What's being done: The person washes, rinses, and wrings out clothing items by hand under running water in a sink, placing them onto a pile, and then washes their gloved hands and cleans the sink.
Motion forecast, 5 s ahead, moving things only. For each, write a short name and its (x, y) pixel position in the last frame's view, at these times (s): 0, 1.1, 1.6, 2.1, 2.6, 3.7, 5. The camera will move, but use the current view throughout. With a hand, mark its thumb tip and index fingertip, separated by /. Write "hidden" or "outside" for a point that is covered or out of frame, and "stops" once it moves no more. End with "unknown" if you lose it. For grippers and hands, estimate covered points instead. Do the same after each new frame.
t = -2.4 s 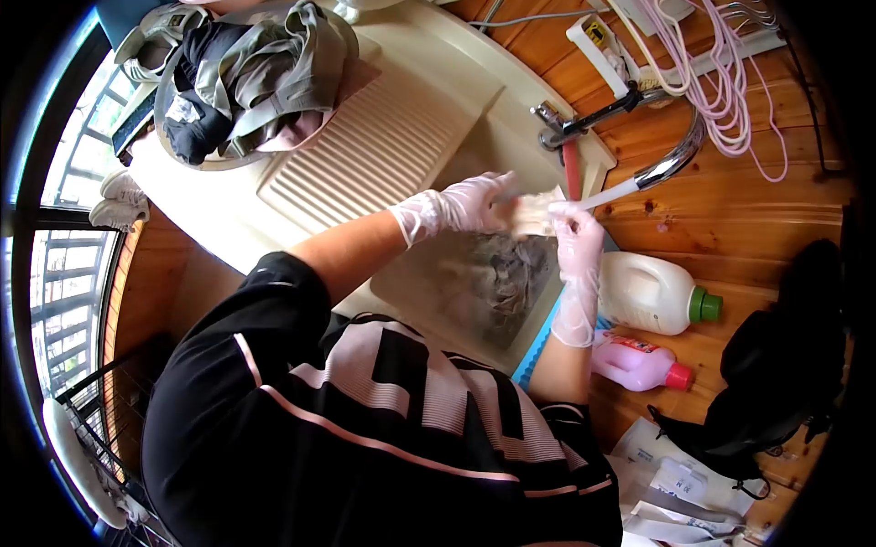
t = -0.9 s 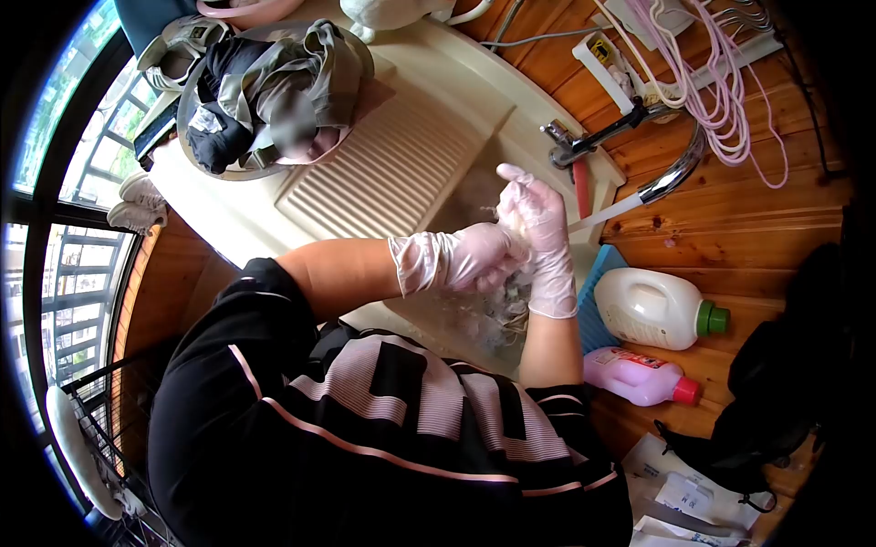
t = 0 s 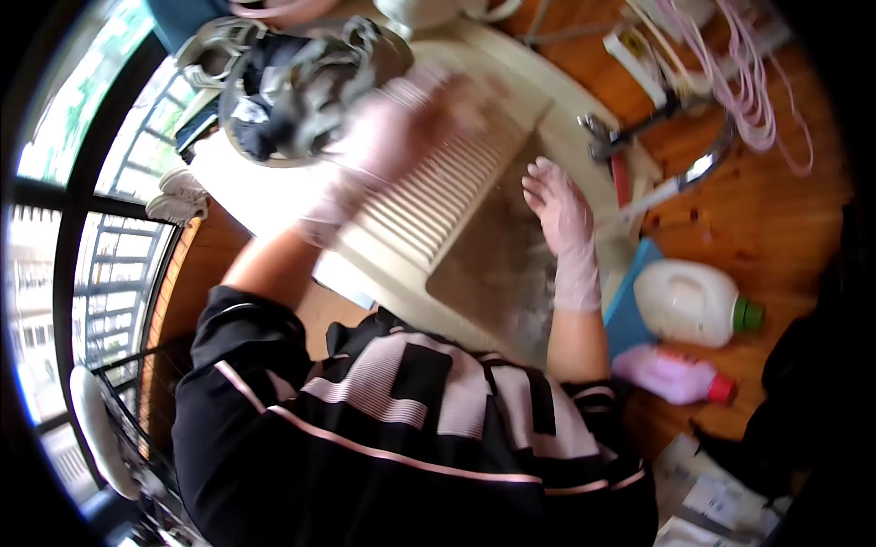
small cream-yellow garment: (465, 104) (259, 52) stops
pale pink lace bra: hidden hidden (534, 265) (537, 253) (574, 212) (625, 228) (605, 205)
left hand: (460, 88)/(481, 78) (498, 182)/(513, 173) (510, 226)/(505, 220) (534, 233)/(515, 232) (563, 191)/(562, 203) (576, 228)/(588, 202) (593, 208)/(596, 201)
right hand: (560, 172)/(543, 163) (519, 236)/(526, 219) (571, 262)/(593, 262) (534, 262)/(533, 253) (578, 228)/(582, 219) (673, 216)/(647, 199) (652, 184)/(639, 168)

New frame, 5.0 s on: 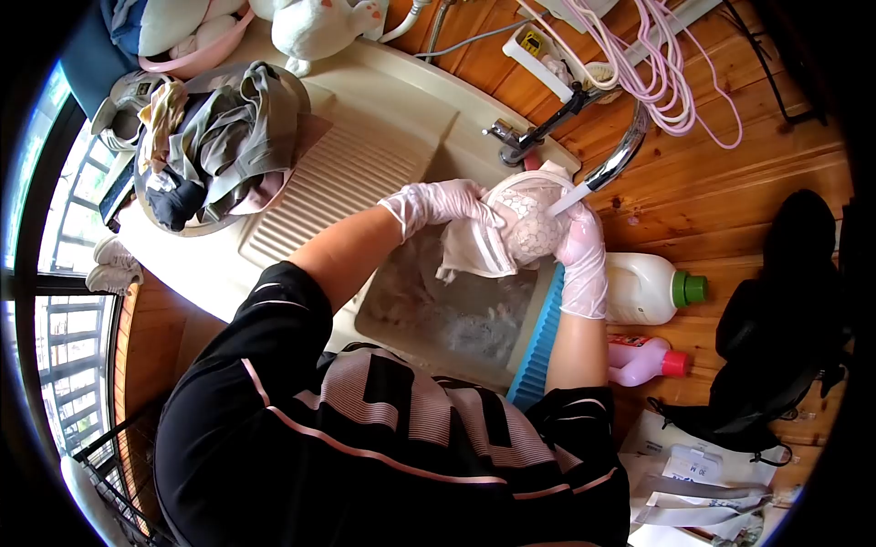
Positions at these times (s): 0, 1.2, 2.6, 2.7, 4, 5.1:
pale pink lace bra: (512, 223) (519, 228) (487, 224) (498, 228) (486, 216) (453, 197)
left hand: (505, 221)/(510, 211) (486, 277)/(486, 275) (471, 203)/(477, 210) (468, 196)/(469, 201) (466, 177)/(495, 201) (459, 189)/(467, 187)
right hand: (564, 186)/(549, 171) (581, 172)/(552, 167) (500, 201)/(477, 198) (511, 213)/(486, 207) (514, 206)/(503, 203) (459, 208)/(463, 214)

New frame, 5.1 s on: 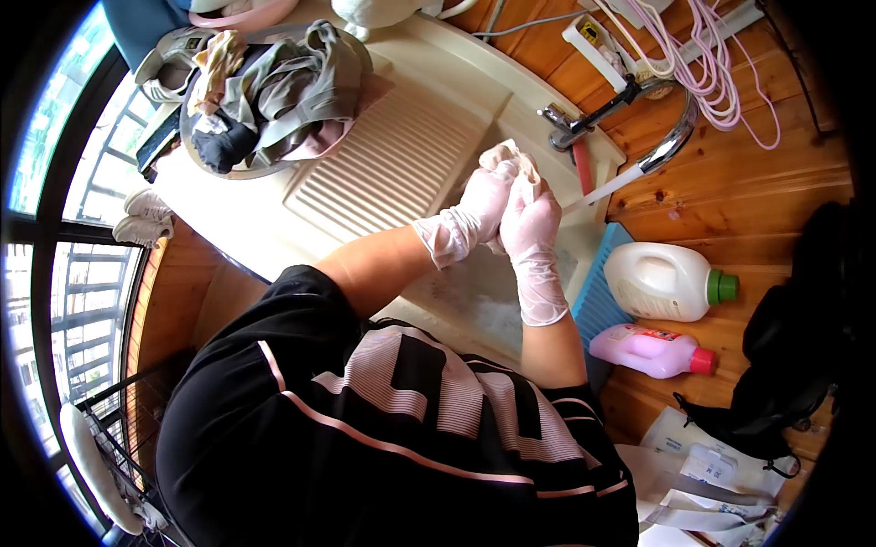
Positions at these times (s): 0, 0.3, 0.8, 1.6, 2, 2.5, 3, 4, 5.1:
pale pink lace bra: (509, 167) (505, 201) (274, 34) (247, 60) (254, 56) stops
left hand: (517, 159)/(524, 158) (513, 196)/(506, 194) (240, 1)/(256, 6) (192, 82)/(185, 66) (198, 78)/(190, 65) (202, 36)/(206, 9) (515, 226)/(507, 200) (470, 273)/(455, 276) (492, 160)/(491, 159)
right hand: (518, 175)/(520, 183) (530, 185)/(516, 176) (484, 221)/(484, 222) (483, 212)/(484, 217) (480, 205)/(483, 206) (502, 243)/(503, 245) (501, 280)/(507, 284) (494, 277)/(504, 277) (477, 229)/(492, 211)

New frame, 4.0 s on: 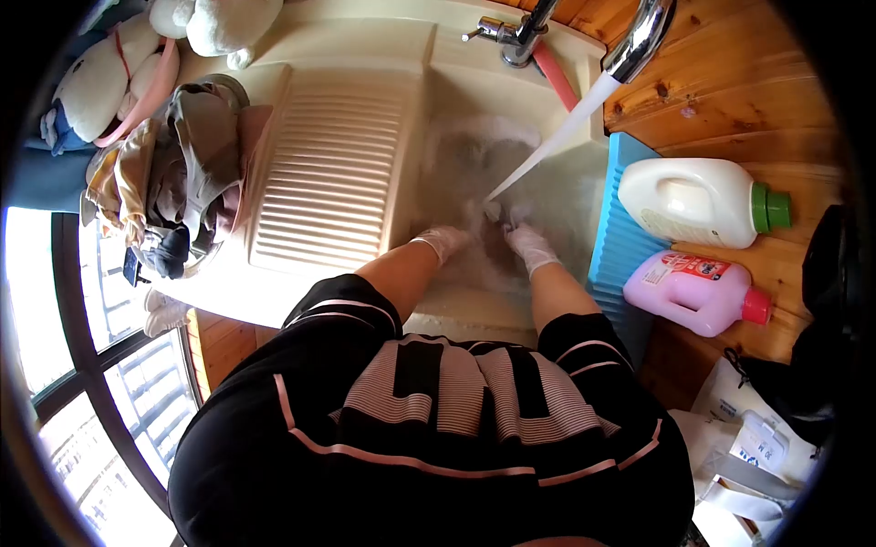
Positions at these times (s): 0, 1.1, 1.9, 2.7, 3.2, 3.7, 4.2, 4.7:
bunch of small pastel socks: hidden (429, 136) (484, 172) (480, 178) (505, 156) (502, 173) (491, 163) (501, 151)
left hand: (473, 236)/(460, 242) (426, 124)/(428, 120) (487, 155)/(491, 132) (465, 146)/(470, 153) (484, 130)/(497, 147) (500, 134)/(525, 139) (463, 102)/(507, 118) (522, 170)/(526, 154)
right hand: (503, 230)/(516, 223) (466, 184)/(476, 157) (533, 206)/(539, 207) (507, 164)/(501, 159) (486, 185)/(488, 164) (546, 141)/(525, 131) (482, 164)/(485, 139) (482, 143)/(493, 139)

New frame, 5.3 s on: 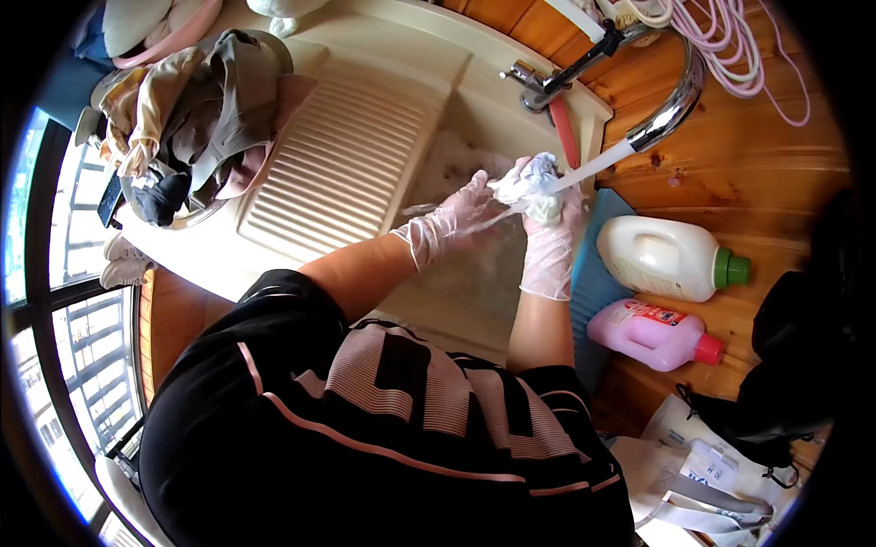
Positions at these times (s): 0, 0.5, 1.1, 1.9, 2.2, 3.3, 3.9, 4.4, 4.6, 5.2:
bunch of small pastel socks: (531, 186) (499, 203) (505, 206) (510, 215) (505, 211) (500, 191) (503, 193) (513, 206) (510, 204) (516, 211)
left hand: (494, 174)/(516, 191) (514, 175)/(532, 185) (524, 226)/(529, 212) (496, 175)/(527, 205) (510, 171)/(518, 180) (511, 165)/(525, 165) (524, 151)/(528, 168) (524, 215)/(525, 208) (520, 196)/(519, 207) (487, 163)/(517, 190)
right hand: (568, 171)/(545, 160) (486, 203)/(501, 168) (492, 198)/(505, 199) (524, 189)/(525, 179) (503, 185)/(513, 167) (496, 188)/(516, 159) (480, 200)/(500, 168) (514, 184)/(517, 184) (521, 177)/(510, 187) (569, 188)/(548, 182)

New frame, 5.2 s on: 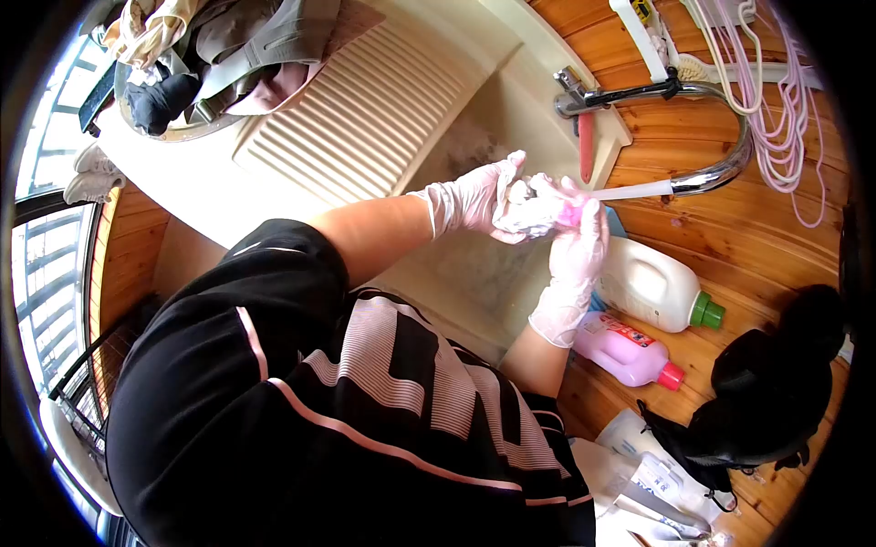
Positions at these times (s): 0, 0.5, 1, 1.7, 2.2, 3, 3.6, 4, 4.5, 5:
bunch of small pastel socks: (539, 208) (542, 203) (522, 192) (518, 189) (509, 196) (521, 187) (524, 179) (522, 183) (515, 184) (517, 218)
left hand: (521, 154)/(545, 188) (534, 174)/(551, 201) (532, 174)/(545, 185) (514, 167)/(526, 171) (510, 173)/(512, 180) (512, 168)/(525, 186) (532, 148)/(555, 164) (527, 145)/(552, 160) (513, 143)/(540, 163) (541, 196)/(543, 202)
right hand: (598, 203)/(579, 191) (667, 196)/(653, 185) (578, 180)/(562, 179) (619, 185)/(615, 179) (562, 176)/(560, 164) (632, 187)/(632, 180) (560, 193)/(559, 183) (566, 202)/(564, 197) (573, 193)/(563, 183) (569, 197)/(556, 187)

